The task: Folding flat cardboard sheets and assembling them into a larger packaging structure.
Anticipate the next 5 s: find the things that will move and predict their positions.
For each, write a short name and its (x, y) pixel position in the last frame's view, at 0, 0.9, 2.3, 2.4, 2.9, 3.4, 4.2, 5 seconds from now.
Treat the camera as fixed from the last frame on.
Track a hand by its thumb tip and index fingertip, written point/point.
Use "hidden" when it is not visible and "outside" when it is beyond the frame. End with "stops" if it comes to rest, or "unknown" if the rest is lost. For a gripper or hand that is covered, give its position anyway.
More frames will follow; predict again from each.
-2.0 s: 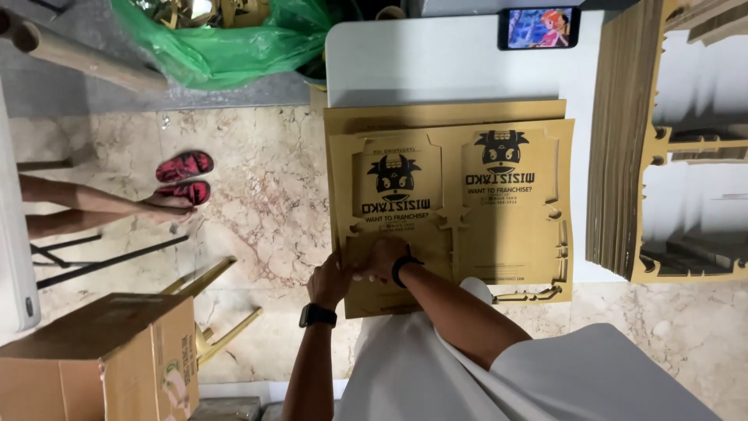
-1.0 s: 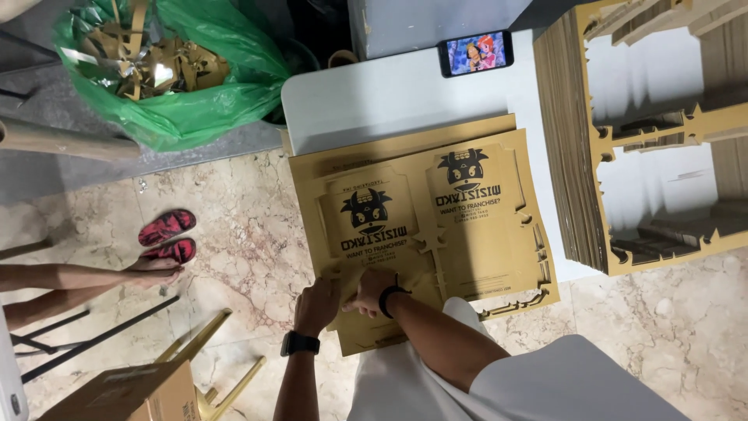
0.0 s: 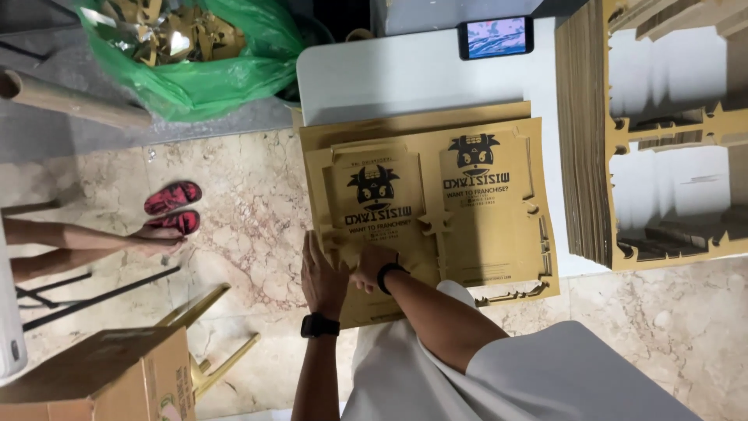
die-cut cardboard frame bunch: (430, 222) (432, 224) (434, 218) (431, 217) (428, 224) (430, 222) (441, 219) (443, 212)
printed cardboard box blanks: (379, 229) (376, 226) (376, 221) (380, 225) (376, 224) (376, 228) (391, 219) (390, 212)
left hand: (339, 270)/(311, 237) (375, 303)/(376, 309) (390, 305)/(392, 311) (383, 302)/(384, 310) (359, 310)/(363, 318) (357, 312)/(344, 315) (347, 276)/(342, 284) (346, 278)/(336, 285)
right hand: (351, 283)/(359, 293) (387, 311)/(406, 310) (397, 299)/(407, 298) (393, 300)/(404, 300) (345, 310)/(369, 312) (349, 309)/(368, 310) (345, 292)/(369, 300) (358, 277)/(372, 289)

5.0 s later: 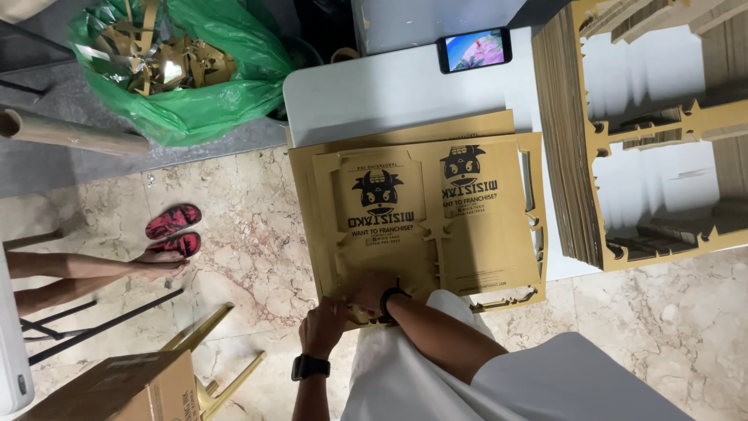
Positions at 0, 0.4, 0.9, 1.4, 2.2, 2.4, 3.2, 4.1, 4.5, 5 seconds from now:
printed cardboard box blanks: (381, 234) (380, 234) (383, 235) (386, 232) (384, 236) (383, 234) (402, 240) (407, 237) (404, 237) (392, 235)
left hand: (342, 302)/(333, 308) (337, 321)/(347, 314) (347, 310)/(338, 317) (357, 313)/(355, 323) (357, 325)/(354, 334) (353, 323)/(347, 323) (448, 311)/(445, 245) (445, 308)/(449, 242) (441, 289)/(449, 241) (422, 284)/(426, 246)
right hand: (354, 300)/(368, 312) (360, 326)/(374, 325) (357, 321)/(371, 321) (361, 307)/(373, 312) (368, 302)/(374, 300) (370, 304)/(371, 299) (455, 301)/(438, 306) (449, 298)/(442, 312) (432, 311)/(438, 310) (450, 297)/(451, 311)

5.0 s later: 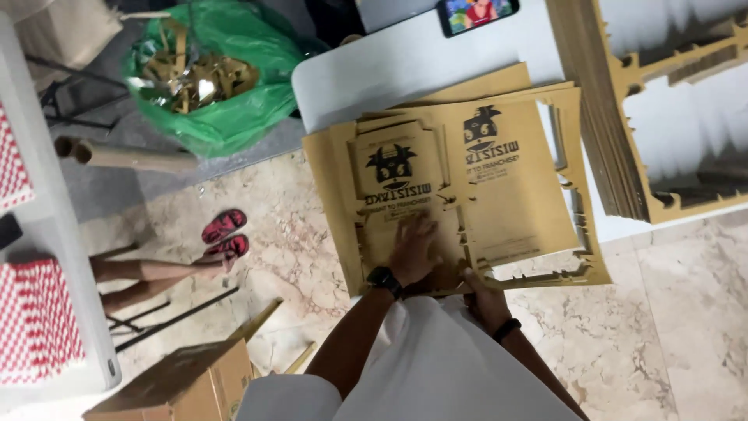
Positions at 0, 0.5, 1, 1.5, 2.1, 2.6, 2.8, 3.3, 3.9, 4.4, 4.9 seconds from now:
left hand: (436, 258)/(437, 219) (371, 232)/(363, 191) (365, 224)/(366, 200) (364, 222)/(365, 203) (360, 226)/(364, 202) (363, 227)/(366, 203) stops
right hand: (467, 269)/(470, 284) (464, 269)/(476, 281) (472, 281)/(464, 292) (566, 228)/(565, 221) (572, 187)/(555, 155) (563, 186)/(554, 167) (569, 188)/(561, 168) (582, 185)/(567, 167) (581, 192)/(575, 167) (575, 192)/(567, 167) (576, 195)/(568, 167)

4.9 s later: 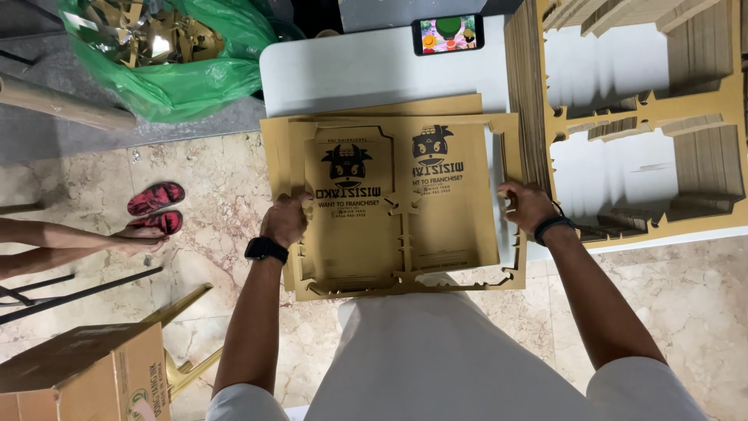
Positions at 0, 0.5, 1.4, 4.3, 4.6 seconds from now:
die-cut cardboard frame bunch: (403, 206) (404, 206) (410, 210) (609, 112) (613, 111)
left hand: (307, 221)/(313, 198) (304, 219)/(311, 199) (256, 216)/(292, 191) unknown
right hand: (503, 216)/(500, 190) (515, 206)/(504, 187) (595, 221)/(587, 181) (662, 223)/(666, 218) (656, 224)/(663, 213)

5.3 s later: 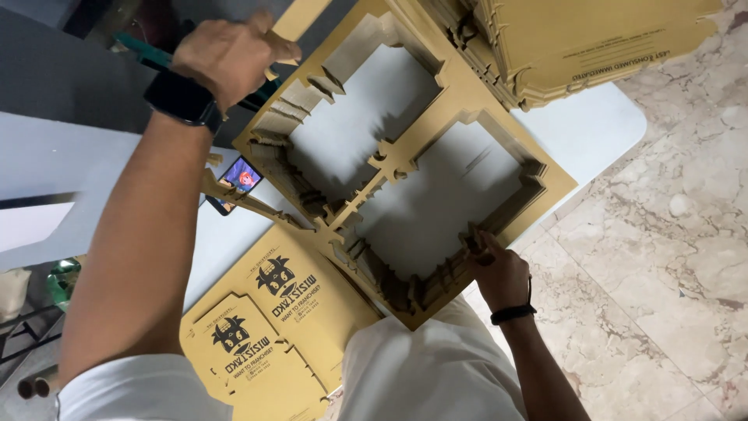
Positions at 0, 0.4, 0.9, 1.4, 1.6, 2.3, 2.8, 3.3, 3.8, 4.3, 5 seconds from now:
die-cut cardboard frame bunch: (372, 184) (376, 174) (377, 168) (379, 166) (382, 168) (384, 165) (382, 164) (384, 167) stops
left hand: (245, 61)/(297, 46) (259, 53)/(307, 44) (276, 76)/(326, 59) (289, 71)/(324, 61) (289, 69)/(323, 64) (292, 74)/(325, 65) (282, 83)/(330, 49) (331, 218)/(314, 190) (337, 217)/(328, 193) (348, 226)/(331, 205) (344, 227)/(328, 208)
right hand: (473, 253)/(477, 233) (472, 260)/(477, 231) (466, 256)/(476, 231) (466, 253)/(477, 237) (467, 253)/(478, 233) (468, 257)/(485, 227) (468, 254)/(478, 225) (464, 254)/(482, 241) (461, 257)/(483, 234) stops

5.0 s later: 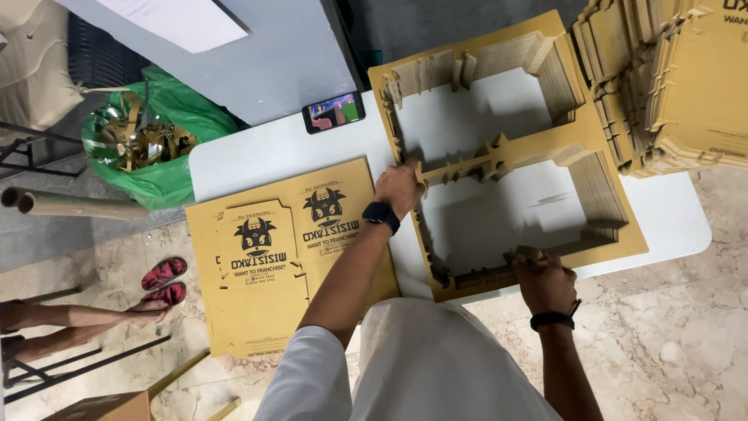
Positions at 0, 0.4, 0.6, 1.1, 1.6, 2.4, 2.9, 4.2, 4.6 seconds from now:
left hand: (421, 187)/(415, 166) (419, 186)/(414, 183) (417, 186)/(413, 184) (419, 184)/(418, 182) (424, 184)/(423, 181) (417, 180)/(422, 175) (415, 180)/(421, 177) (417, 187)/(415, 172) (420, 185)/(410, 159)
right hand: (513, 262)/(542, 252) (516, 264)/(543, 254) (512, 263)/(545, 254) (528, 187)/(533, 175) (483, 149)/(497, 133) (476, 143)/(488, 131) (479, 151)/(489, 129) (523, 162)/(518, 138) (521, 163)/(518, 137)

